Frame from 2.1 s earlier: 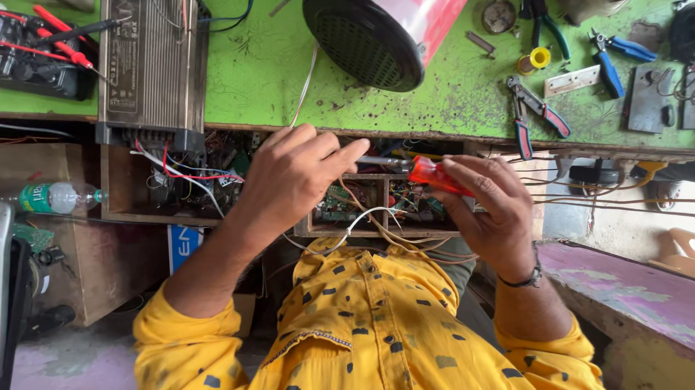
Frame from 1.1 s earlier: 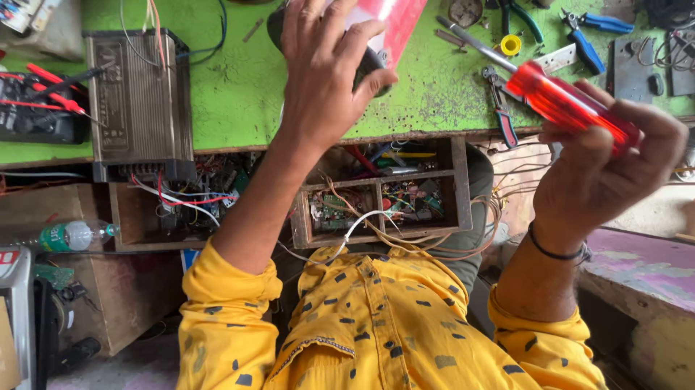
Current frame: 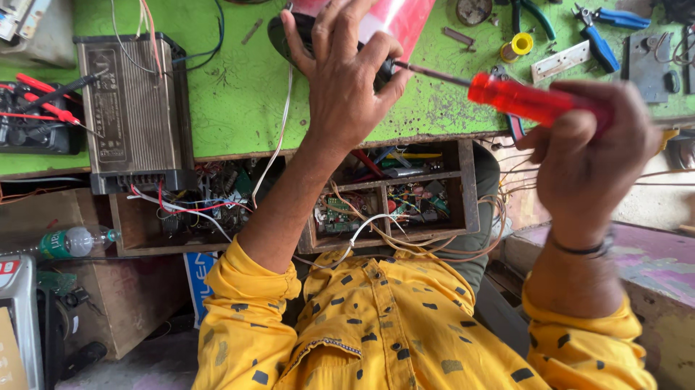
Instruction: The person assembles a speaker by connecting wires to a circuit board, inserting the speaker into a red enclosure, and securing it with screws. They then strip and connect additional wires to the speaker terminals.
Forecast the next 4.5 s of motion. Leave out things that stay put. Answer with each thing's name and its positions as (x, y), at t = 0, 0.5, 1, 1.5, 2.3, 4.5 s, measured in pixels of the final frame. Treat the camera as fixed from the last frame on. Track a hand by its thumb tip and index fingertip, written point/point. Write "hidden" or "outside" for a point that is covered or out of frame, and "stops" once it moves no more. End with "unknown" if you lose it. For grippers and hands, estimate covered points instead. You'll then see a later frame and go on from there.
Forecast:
red-handled screwdriver: (500, 93) (492, 93) (487, 93) (502, 95) (498, 98) (467, 30)
red cylindrical speaker enclosure: (391, 22) (392, 23) (388, 17) (392, 21) (387, 24) (405, 29)
round black speaker grille: (331, 52) (324, 51) (320, 49) (322, 49) (323, 50) (353, 63)
left hand: (409, 70)/(392, 58) (413, 72)/(391, 53) (412, 69)/(395, 54) (411, 73)/(394, 53) (407, 73)/(391, 46) (300, 27)/(309, 24)
right hand: (549, 116)/(557, 93) (539, 120)/(538, 87) (532, 121)/(534, 96) (556, 124)/(545, 99) (557, 116)/(564, 105) (467, 74)/(453, 52)

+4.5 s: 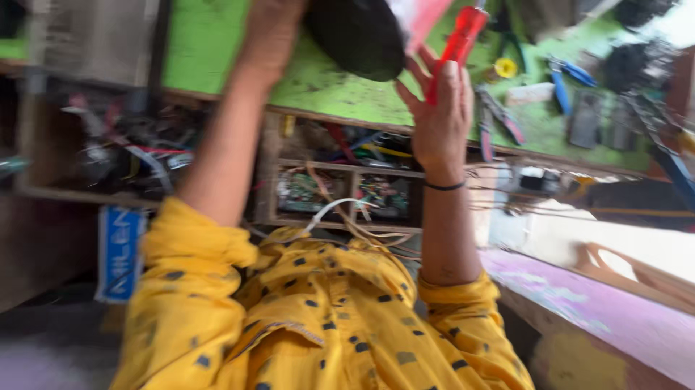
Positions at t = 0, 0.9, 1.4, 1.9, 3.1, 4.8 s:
red-handled screwdriver: (463, 35) (585, 114) (526, 6) (493, 45) (472, 10) outside
red cylindrical speaker enclosure: (410, 16) (431, 7) (429, 3) (432, 3) outside outside
round black speaker grille: (354, 35) (355, 53) (359, 51) (359, 55) (362, 50) (348, 37)
left hand: outside (418, 80)/(421, 34) (408, 76)/(421, 23) (414, 86)/(420, 23) (417, 78)/(424, 22) (401, 51)/outside
right hand: (454, 74)/(445, 53) (670, 105)/(654, 67) outside outside/(597, 46) outside outside

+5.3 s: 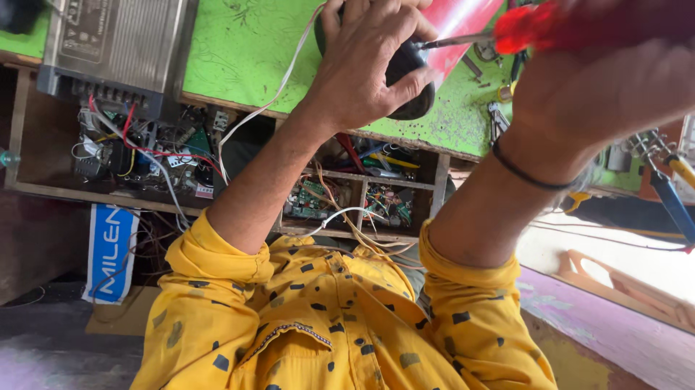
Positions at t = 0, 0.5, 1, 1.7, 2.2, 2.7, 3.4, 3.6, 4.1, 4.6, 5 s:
red-handled screwdriver: (523, 29) (499, 31) (477, 32) (469, 98) (487, 94) (449, 137) (572, 33) (563, 33) (560, 34) (558, 43) (567, 45)
red cylindrical speaker enclosure: (447, 24) (422, 26) (416, 18) outside outside (438, 8) outside outside outside (448, 20) outside
round black speaker grille: (378, 69) (379, 75) (386, 85) (388, 90) (356, 65) (406, 95) (427, 97) stops
left hand: (426, 75)/(424, 37) (412, 53)/(409, 34) (403, 51)/(398, 37) (416, 70)/(395, 25) (349, 70)/outside (394, 93)/(402, 43) (438, 97)/(455, 62) (441, 95)/(447, 65) (444, 96)/(446, 64) (453, 104)/(454, 68) (454, 100)/(450, 61)

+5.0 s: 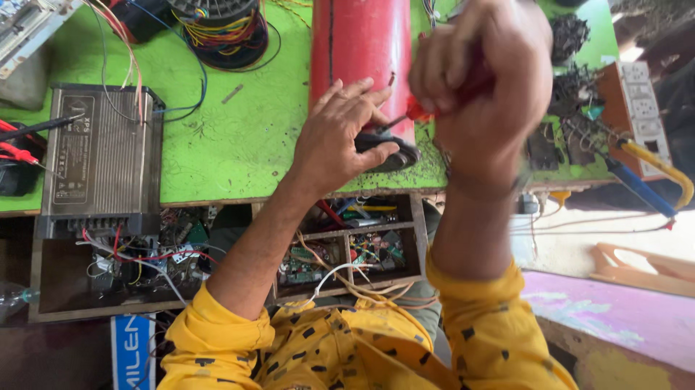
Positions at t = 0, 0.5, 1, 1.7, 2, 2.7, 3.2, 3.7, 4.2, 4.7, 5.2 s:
red-handled screwdriver: (424, 107) (426, 90) (434, 88) (435, 82) (435, 70) (432, 74) (484, 118) (376, 140) (481, 124) (404, 177) (495, 103)
red cylindrical speaker enclosure: (361, 54) (359, 48) (360, 55) (358, 55) (356, 50) (360, 38) (375, 44) (367, 47) (358, 80) (347, 88) (360, 83)
round black speaker grille: (374, 153) (372, 152) (371, 154) (370, 153) (371, 151) (369, 151) (375, 157) (347, 160) (356, 156) (339, 155) (361, 158)
left hand: (394, 150)/(380, 120) (391, 147)/(378, 119) (395, 148)/(379, 124) (395, 150)/(380, 118) (394, 147)/(377, 118) (379, 132)/(373, 117) (389, 116)/(375, 114) (370, 110)/(361, 118) (331, 164)/(309, 128) (313, 151)/(294, 121) (387, 155)/(370, 121)
right hand: (556, 13)/(470, 74) outside/(454, 34) (581, 2)/(473, 59) (538, 5)/(457, 39) outside/(460, 50) outside/(464, 6) (492, 54)/(479, 40) (363, 137)/(367, 113) (472, 120)/(476, 111) (372, 177)/(385, 158) (547, 84)/(570, 51)

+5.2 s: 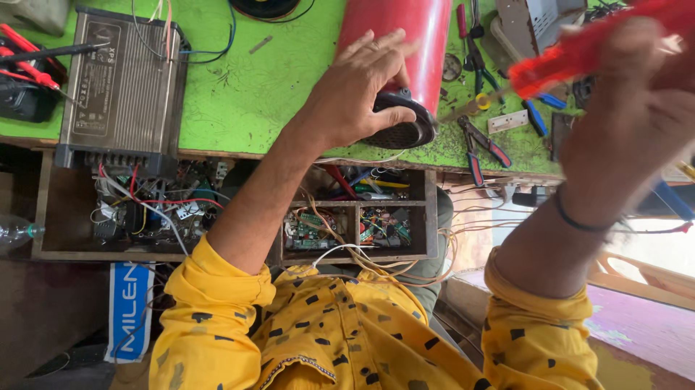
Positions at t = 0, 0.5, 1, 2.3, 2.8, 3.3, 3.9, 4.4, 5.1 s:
red-handled screwdriver: (543, 71) (496, 36) (517, 36) (483, 30) (482, 57) (514, 56) (562, 53) (510, 141) (555, 98)
red cylindrical speaker enclosure: (400, 41) (397, 32) (402, 25) (401, 34) (401, 42) (400, 35) (383, 34) (408, 74) (418, 88)
round black speaker grille: (389, 121) (390, 122) (394, 123) (396, 123) (397, 124) (398, 124) (405, 130) stops
left hand: (417, 121)/(404, 83) (411, 124)/(413, 82) (413, 128)/(409, 84) (420, 125)/(425, 64) (421, 127)/(426, 62) (417, 104)/(409, 85) (413, 109)/(403, 88) (402, 90)/(396, 78) (423, 84)/(391, 90)
right hand: (606, 52)/(632, 22) (535, 18)/outside (588, 4)/(544, 9) outside/(520, 1) outside/(502, 8) unknown

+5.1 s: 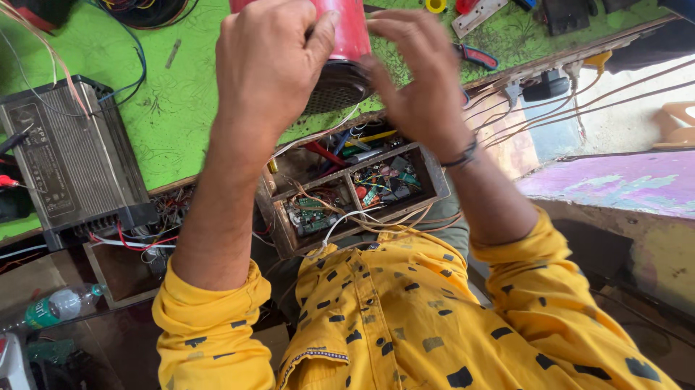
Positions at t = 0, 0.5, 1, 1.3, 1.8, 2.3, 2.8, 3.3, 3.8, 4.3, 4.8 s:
red cylindrical speaker enclosure: (331, 27) (307, 8) (303, 18) (309, 18) (310, 35) (312, 28) (334, 12) outside outside outside outside
round black speaker grille: (331, 87) (326, 87) (308, 84) (317, 93) outside outside outside outside stops
left hand: (333, 20)/(305, 43) (344, 54)/(305, 43) (275, 93)/(254, 81) (295, 110)/(251, 78) (291, 91)/(234, 45) (278, 87)/(246, 53) (296, 55)/outside outside outside outside outside
right hand: (376, 65)/(384, 34) (371, 42)/(368, 32) (410, 42)/(415, 28) (367, 90)/(377, 51) (581, 7)/outside outside outside outside outside outside outside

